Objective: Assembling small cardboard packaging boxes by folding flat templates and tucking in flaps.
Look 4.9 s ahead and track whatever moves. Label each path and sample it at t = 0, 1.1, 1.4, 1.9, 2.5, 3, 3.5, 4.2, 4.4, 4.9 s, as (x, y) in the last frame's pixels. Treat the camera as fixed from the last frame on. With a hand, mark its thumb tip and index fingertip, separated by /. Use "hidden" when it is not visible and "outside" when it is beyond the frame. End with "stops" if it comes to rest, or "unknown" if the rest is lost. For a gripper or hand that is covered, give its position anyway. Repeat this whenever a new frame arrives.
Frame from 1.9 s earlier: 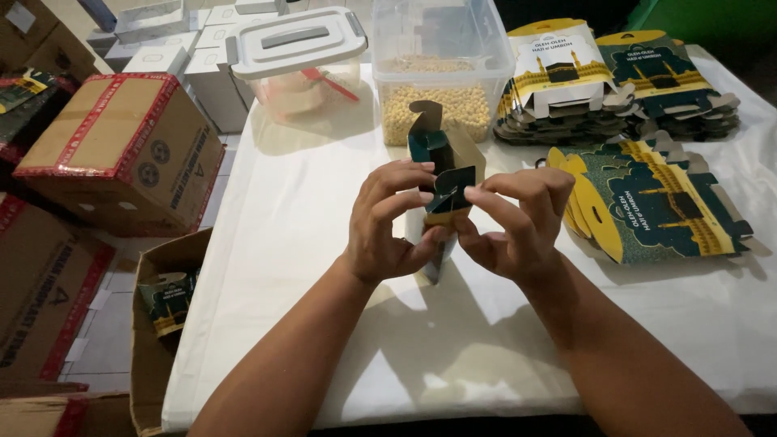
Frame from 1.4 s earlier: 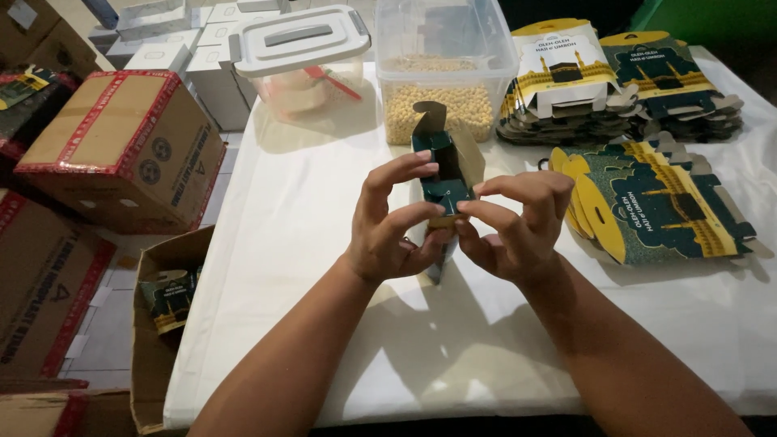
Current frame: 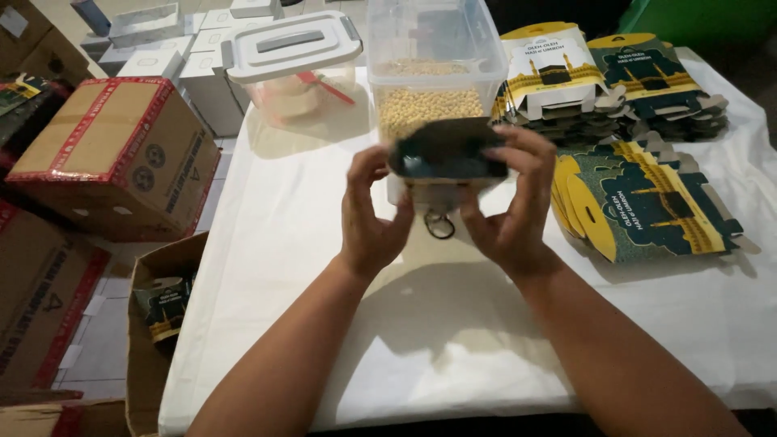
green and yellow cardboard gift box: (444, 170) (431, 180) (429, 178) (429, 175) (427, 175) (447, 171) (457, 173) (452, 173) (452, 173) (430, 168)
left hand: (406, 190)/(381, 144) (438, 216)/(443, 210) (439, 216)/(443, 212) (436, 213)/(438, 212) (416, 198)/(402, 169) (416, 191)/(416, 179) (438, 204)/(430, 183) (439, 205)/(431, 192) (437, 203)/(430, 193) (425, 187)/(435, 163)
right hand: (461, 184)/(487, 159) (455, 208)/(475, 194) (447, 206)/(446, 206) (444, 216)/(448, 207) (431, 272)/(431, 189) (470, 174)/(482, 174) (442, 182)/(454, 183) (450, 182)/(463, 194) (450, 183)/(461, 193) (459, 182)/(445, 154)

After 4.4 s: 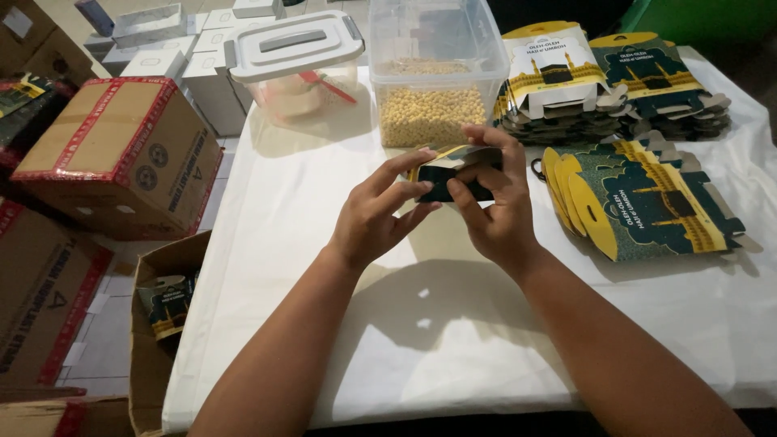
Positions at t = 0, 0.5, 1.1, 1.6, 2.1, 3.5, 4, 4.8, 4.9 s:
green and yellow cardboard gift box: (452, 171) (430, 167) (430, 171) (422, 170) (422, 170) (429, 160) (418, 178) (440, 197) (428, 187)
left hand: (437, 201)/(430, 192) (425, 186)/(435, 161) (432, 186)/(444, 167) (431, 192)/(431, 173) (432, 191)/(427, 182) (407, 181)/(390, 172) (403, 184)/(368, 157) (461, 240)/(432, 194) (451, 226)/(414, 183)
right hand: (450, 181)/(461, 191) (459, 181)/(445, 153) (449, 179)/(449, 165) (440, 184)/(436, 157) (435, 190)/(440, 154) (457, 177)/(470, 153) (428, 212)/(448, 171) (469, 218)/(458, 165) (466, 218)/(448, 175)

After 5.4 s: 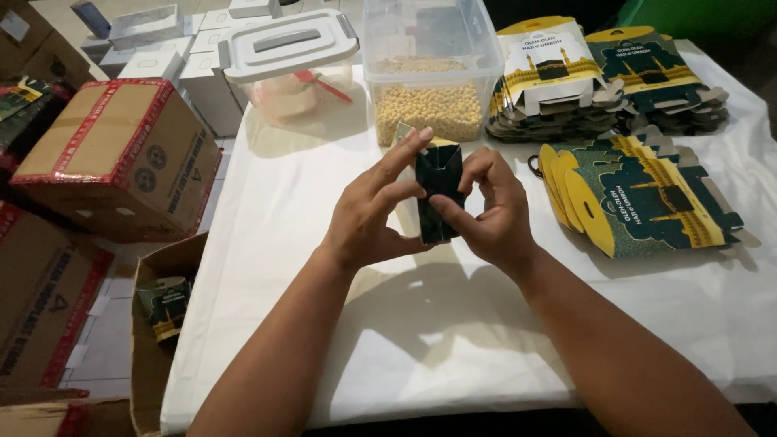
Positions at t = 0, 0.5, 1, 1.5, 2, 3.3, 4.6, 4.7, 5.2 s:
green and yellow cardboard gift box: (435, 188) (434, 187) (439, 163) (433, 177) (428, 180) (449, 155) (418, 177) (419, 181) (421, 174)
left hand: (454, 228)/(429, 193) (456, 228)/(424, 189) (452, 228)/(441, 160) (429, 214)/(413, 170) (433, 234)/(413, 185) (394, 161)/(346, 120) (422, 199)/(396, 136) (411, 209)/(423, 143) (440, 223)/(385, 128)
right hand: (439, 198)/(469, 192) (442, 194)/(467, 187) (427, 199)/(473, 135) (436, 211)/(472, 138) (425, 220)/(455, 179) (473, 153)/(518, 115) (482, 152)/(475, 151) (492, 145)/(487, 142) (452, 195)/(448, 180)

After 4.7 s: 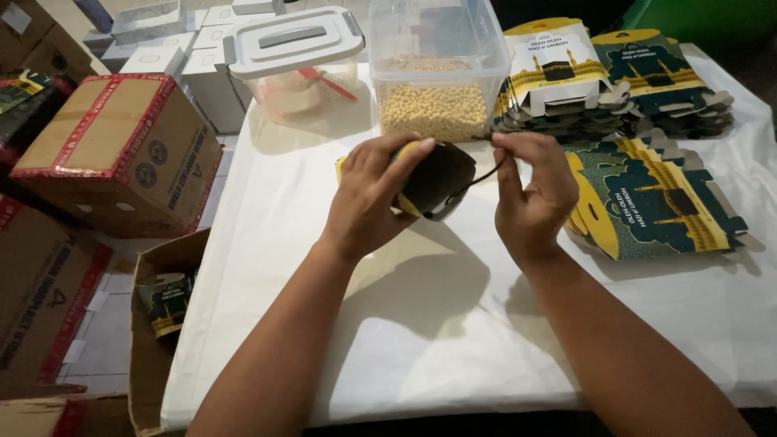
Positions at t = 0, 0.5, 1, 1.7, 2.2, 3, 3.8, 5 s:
green and yellow cardboard gift box: (425, 180) (428, 173) (421, 185) (415, 183) (412, 186) (412, 194) (427, 198) (100, 255)
left hand: (415, 208)/(430, 141) (445, 222)/(393, 126) (397, 180)/(393, 138) (367, 175)/(386, 146) (368, 164)/(375, 159) (387, 169)/(391, 185) (389, 180)/(420, 143) (83, 280)/(83, 283)
right hand: (499, 145)/(495, 141) (459, 194)/(455, 179) (453, 181)/(456, 169) (445, 188)/(457, 172) (446, 185)/(466, 161) (400, 202)/(407, 173) (471, 178)/(460, 164) (406, 249)/(400, 218)

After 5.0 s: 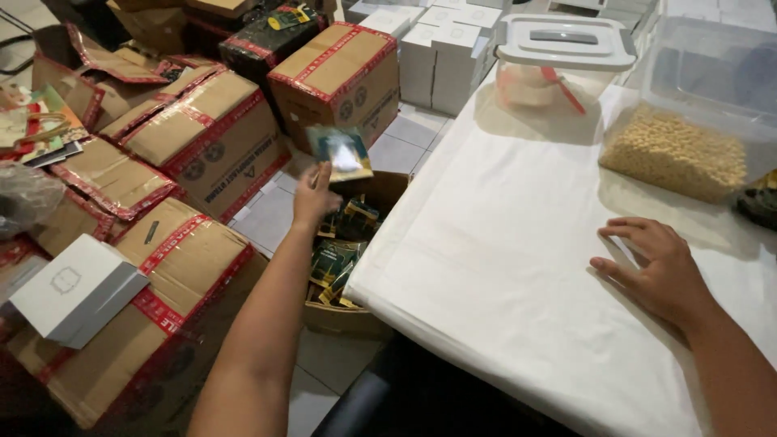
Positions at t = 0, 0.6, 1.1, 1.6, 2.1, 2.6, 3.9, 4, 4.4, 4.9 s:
green and yellow cardboard gift box: outside outside outside outside outside (628, 203) (707, 198) (700, 207) (697, 210) (691, 206)
left hand: (329, 165)/(317, 167) (547, 141)/(535, 128) (645, 226)/(638, 209) (642, 233)/(643, 198) (644, 208)/(642, 156) (612, 188)/(613, 181) (695, 244)/(682, 157) (683, 233)/(701, 194) (675, 212)/(690, 194) (681, 186)/(693, 161)
right hand: (595, 266)/(601, 235) (601, 264)/(614, 236) outside outside outside (671, 214)/(719, 157) (720, 218)/(756, 200) (727, 225)/(739, 199) (729, 232)/(720, 199) (737, 232)/outside

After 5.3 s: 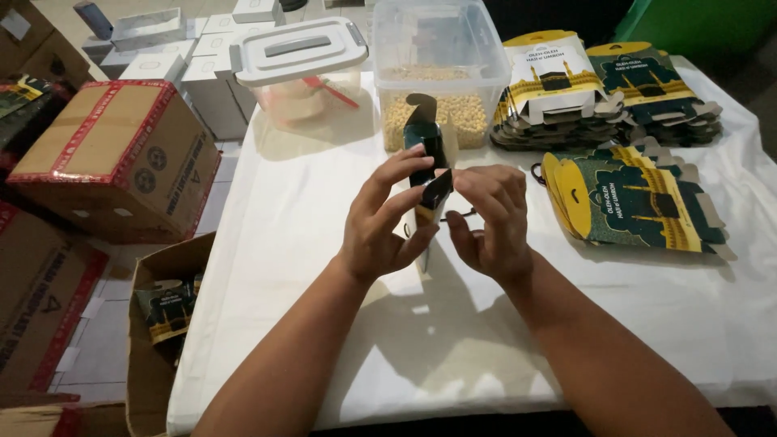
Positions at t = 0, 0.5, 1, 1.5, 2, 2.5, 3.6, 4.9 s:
green and yellow cardboard gift box: (427, 188) (431, 187) (430, 190) (426, 168) (439, 165) (428, 167) (440, 167) (419, 175)
left hand: (443, 222)/(438, 186) (435, 216)/(426, 197) (433, 211)/(420, 201) (397, 192)/(375, 139) (447, 212)/(419, 170) (436, 211)/(429, 191) (412, 184)/(404, 171) (414, 188)/(423, 174)
right hand: (448, 216)/(456, 179) (440, 204)/(442, 190) (436, 215)/(434, 197) (451, 182)/(463, 158) (447, 216)/(440, 181) (439, 201)/(432, 190) (468, 180)/(471, 168) (443, 189)/(433, 163)

